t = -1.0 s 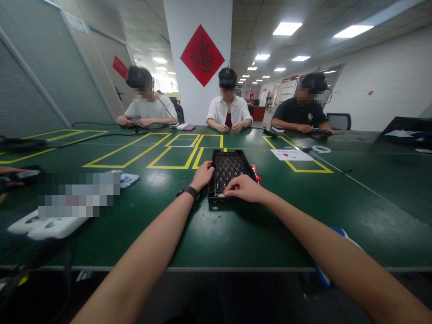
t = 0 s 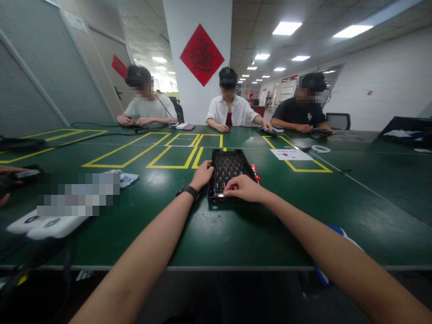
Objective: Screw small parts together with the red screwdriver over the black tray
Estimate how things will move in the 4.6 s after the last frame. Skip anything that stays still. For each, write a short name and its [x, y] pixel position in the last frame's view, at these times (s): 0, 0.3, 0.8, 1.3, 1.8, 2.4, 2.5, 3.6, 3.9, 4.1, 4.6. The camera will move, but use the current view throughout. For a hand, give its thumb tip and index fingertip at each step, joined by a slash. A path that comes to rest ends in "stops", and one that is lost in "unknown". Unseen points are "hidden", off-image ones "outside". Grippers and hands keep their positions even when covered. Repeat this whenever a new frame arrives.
left hand: [211, 167]/[212, 162] [211, 168]/[212, 162] [212, 168]/[213, 162] [211, 168]/[212, 162] [212, 169]/[214, 164] [220, 180]/[222, 177] [220, 180]/[222, 177] [225, 175]/[226, 174] [228, 173]/[229, 173] stops
right hand: [226, 194]/[226, 194] [225, 194]/[225, 194] [225, 194]/[225, 193] [226, 194]/[226, 193] [225, 194]/[225, 194] [226, 194]/[225, 194] [226, 195]/[225, 194] [226, 195]/[226, 194] [227, 194]/[226, 194] [227, 195]/[227, 194] [233, 175]/[234, 170]

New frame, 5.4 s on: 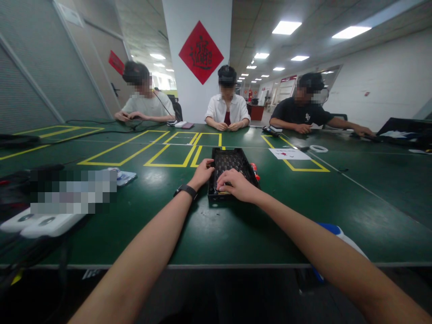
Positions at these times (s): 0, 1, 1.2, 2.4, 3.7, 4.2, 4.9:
red and black screwdriver: [256, 173] [256, 173] [256, 173] [265, 164] [248, 151] stops
left hand: [213, 168]/[213, 161] [214, 167]/[214, 161] [214, 167]/[214, 161] [212, 172]/[212, 165] [232, 182]/[228, 182] [232, 181]/[227, 182] [231, 178]/[230, 183]
right hand: [219, 187]/[218, 190] [217, 189]/[217, 190] [217, 189]/[216, 190] [262, 163]/[266, 170] [242, 159]/[236, 159] stops

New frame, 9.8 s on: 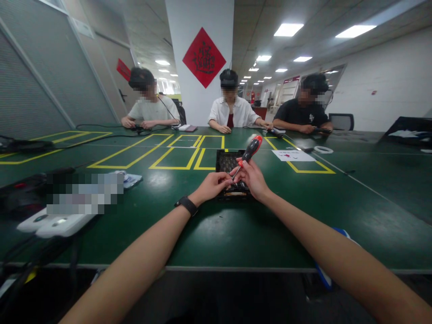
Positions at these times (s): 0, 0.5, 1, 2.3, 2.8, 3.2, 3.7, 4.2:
red and black screwdriver: [248, 155] [249, 156] [246, 156] [245, 153] [248, 153] [252, 153] stops
left hand: [233, 181]/[231, 185] [233, 181]/[233, 185] [234, 182]/[230, 184] [234, 184]/[229, 183] [235, 185]/[232, 182] [227, 173]/[228, 182] [217, 169]/[220, 169] [232, 172]/[229, 166]
right hand: [244, 161]/[238, 160] [245, 161]/[239, 160] [244, 162]/[238, 160] [244, 161]/[238, 159] [245, 161]/[243, 156] [248, 158]/[242, 158] [249, 158]/[248, 157] [246, 161]/[246, 160]

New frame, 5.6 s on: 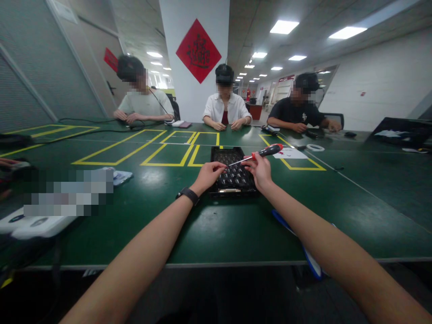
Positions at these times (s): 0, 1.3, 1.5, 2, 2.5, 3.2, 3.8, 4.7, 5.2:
red and black screwdriver: [261, 153] [237, 160] [236, 161] [245, 154] [252, 151] [261, 149] stops
left hand: [226, 169]/[228, 169] [227, 171]/[227, 174] [228, 169]/[226, 175] [223, 167]/[226, 171] [224, 170]/[227, 167] [231, 165]/[232, 180] [231, 165]/[235, 183] [233, 169]/[235, 181] [241, 180]/[238, 180]
right hand: [257, 153]/[255, 155] [231, 170]/[229, 163] [231, 170]/[227, 164] [237, 164]/[234, 157] [245, 159]/[242, 153] [256, 156]/[252, 156] [252, 156]/[248, 156] stops

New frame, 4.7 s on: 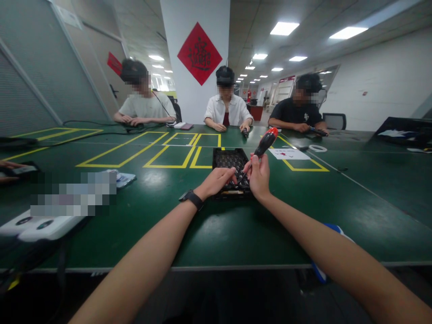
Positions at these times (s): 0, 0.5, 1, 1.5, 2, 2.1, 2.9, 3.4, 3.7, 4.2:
red and black screwdriver: [262, 148] [261, 149] [259, 147] [258, 148] [251, 146] [253, 147] [254, 148] [258, 148] [256, 147] [255, 146]
left hand: [235, 170]/[236, 183] [242, 181]/[239, 181] stops

